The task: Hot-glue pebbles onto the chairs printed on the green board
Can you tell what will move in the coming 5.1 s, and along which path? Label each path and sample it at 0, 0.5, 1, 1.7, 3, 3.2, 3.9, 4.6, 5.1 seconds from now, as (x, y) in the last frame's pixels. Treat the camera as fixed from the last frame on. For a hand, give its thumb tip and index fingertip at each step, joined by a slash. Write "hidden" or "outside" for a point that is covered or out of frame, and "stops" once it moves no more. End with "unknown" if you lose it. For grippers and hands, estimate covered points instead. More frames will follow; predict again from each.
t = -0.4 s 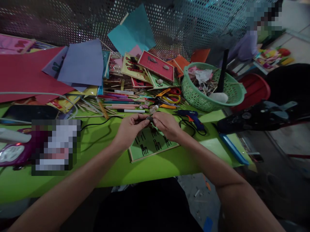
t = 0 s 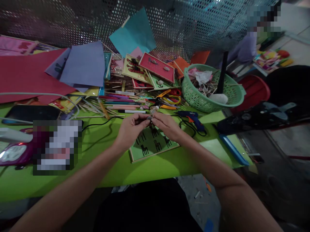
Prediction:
dark grey pebble: (150, 119) (150, 118) (151, 119) (151, 118) (143, 113) (144, 113) (150, 120) stops
left hand: (153, 121)/(151, 118) (152, 119)/(150, 116) (153, 119)/(150, 117) (153, 120)/(150, 118) (145, 114)/(143, 112) (145, 115)/(143, 112) (153, 122)/(152, 119) (152, 121)/(151, 116) (153, 126)/(150, 118)
right hand: (151, 118)/(158, 125) (154, 117)/(155, 125) (158, 118)/(162, 124) (157, 118)/(158, 123) (143, 156)/(149, 161) (136, 191)/(143, 188) (151, 122)/(156, 127) (153, 120)/(155, 125) (153, 123)/(153, 122)

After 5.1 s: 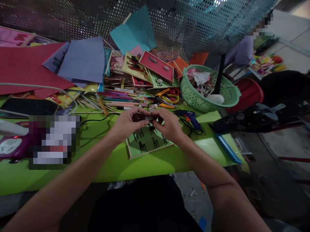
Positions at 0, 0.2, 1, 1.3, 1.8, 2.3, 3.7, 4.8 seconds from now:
dark grey pebble: (149, 118) (146, 115) (139, 109) (140, 110) (140, 109) (137, 108) (139, 115) (139, 115)
blue hot glue gun: (189, 115) (189, 115) (191, 117) (212, 109) (208, 112) (181, 128) (166, 141) (166, 141)
left hand: (152, 123)/(149, 115) (152, 120)/(150, 110) (144, 112)/(142, 105) (145, 114)/(143, 107) (142, 114)/(142, 106) (138, 110)/(140, 103) (141, 119)/(143, 113) (141, 119)/(143, 113)
right hand: (152, 120)/(151, 119) (167, 115)/(167, 111) (193, 120)/(195, 121) (209, 125)/(213, 117) (201, 131)/(200, 122) (179, 139)/(179, 136) (166, 148)/(168, 145) (166, 148)/(169, 145)

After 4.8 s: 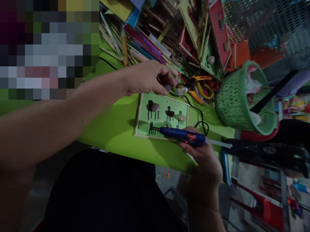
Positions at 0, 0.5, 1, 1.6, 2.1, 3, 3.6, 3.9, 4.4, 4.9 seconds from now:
dark grey pebble: (168, 88) (168, 87) (168, 88) (168, 87) (168, 87) (170, 87) (166, 111) (155, 126) (152, 126) (151, 126)
blue hot glue gun: (186, 136) (186, 137) (185, 137) (185, 137) (185, 137) (197, 134) (233, 133) (237, 134) stops
left hand: (168, 94)/(173, 88) (169, 93)/(173, 88) (168, 94)/(173, 88) (169, 93)/(174, 88) (169, 93)/(174, 87) (171, 93)/(177, 85) (169, 118)/(173, 111) (157, 129)/(160, 126) (153, 129)/(157, 127) (151, 126)/(157, 126)
right hand: (178, 142)/(182, 141) (178, 142)/(182, 141) (178, 142)/(182, 142) (178, 142)/(182, 141) (178, 141)/(183, 142) (187, 140)/(188, 136) (234, 146)/(212, 143) (240, 146)/(214, 143) (237, 146)/(216, 142) (234, 144)/(216, 140)

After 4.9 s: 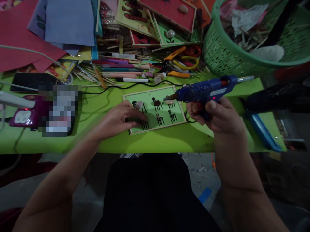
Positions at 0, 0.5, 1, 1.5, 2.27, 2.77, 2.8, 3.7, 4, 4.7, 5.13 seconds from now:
blue hot glue gun: (207, 91) (209, 90) (212, 86) (213, 85) (222, 84) (233, 83) (234, 83) (309, 69) (251, 78) (221, 78) (217, 81)
pale beige pebble: (144, 76) (144, 76) (144, 76) (144, 76) (144, 76) (144, 76) (144, 76) hidden hidden hidden (147, 61)
left hand: (139, 123)/(146, 120) (141, 123)/(147, 122) (136, 128)/(143, 123) (141, 138)/(146, 122) (139, 139)/(144, 121) (142, 138)/(146, 124) (142, 138)/(146, 124) (147, 78)/(151, 75) (149, 74)/(149, 72) (151, 69)/(148, 70) (151, 60)/(150, 59)
right hand: (208, 103)/(196, 108) (208, 102)/(196, 108) (211, 101)/(199, 108) (212, 100)/(199, 107) (217, 100)/(205, 106) (222, 97)/(207, 105) (222, 97)/(207, 105) (258, 89)/(246, 92) (229, 92)/(225, 100) (209, 91)/(208, 99) (206, 92)/(205, 101)

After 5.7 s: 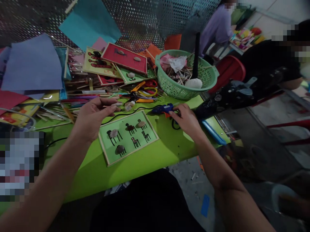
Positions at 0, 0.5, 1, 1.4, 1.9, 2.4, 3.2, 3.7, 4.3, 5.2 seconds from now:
pale beige pebble: (116, 107) (110, 111) (110, 112) (110, 113) (106, 113) (113, 116) (115, 116) (112, 114) (113, 116) (116, 117)
left hand: (118, 107)/(116, 102) (112, 112)/(111, 106) (112, 112)/(111, 106) (114, 115)/(113, 107) (112, 116)/(111, 107) (118, 118)/(117, 112) (118, 116)/(118, 117) (117, 114)/(121, 111) (121, 119)/(120, 113) (124, 121)/(121, 116)
right hand: (172, 112)/(173, 112) (162, 118)/(158, 118) (161, 119)/(159, 121) (162, 124)/(163, 126) (127, 116)/(126, 114) (122, 118)/(123, 116) (124, 116)/(122, 114) (139, 110)/(133, 113) (122, 114)/(128, 119) (122, 117)/(128, 121)

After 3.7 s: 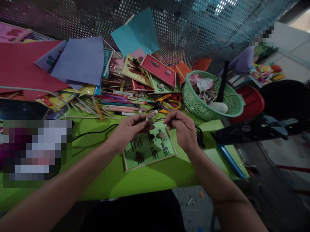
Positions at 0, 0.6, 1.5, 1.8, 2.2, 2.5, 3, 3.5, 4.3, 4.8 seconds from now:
left hand: (152, 121)/(152, 118) (155, 127)/(151, 120) (157, 129)/(152, 123) (155, 126)/(149, 119) (150, 123)/(148, 115) (150, 123)/(149, 115) (148, 121)/(147, 112) (150, 122)/(150, 116) (152, 123)/(151, 118) (153, 123)/(151, 119)
right hand: (171, 122)/(166, 124) (155, 122)/(157, 128) (154, 124)/(157, 130) (158, 123)/(161, 129) (203, 184)/(211, 194) unknown

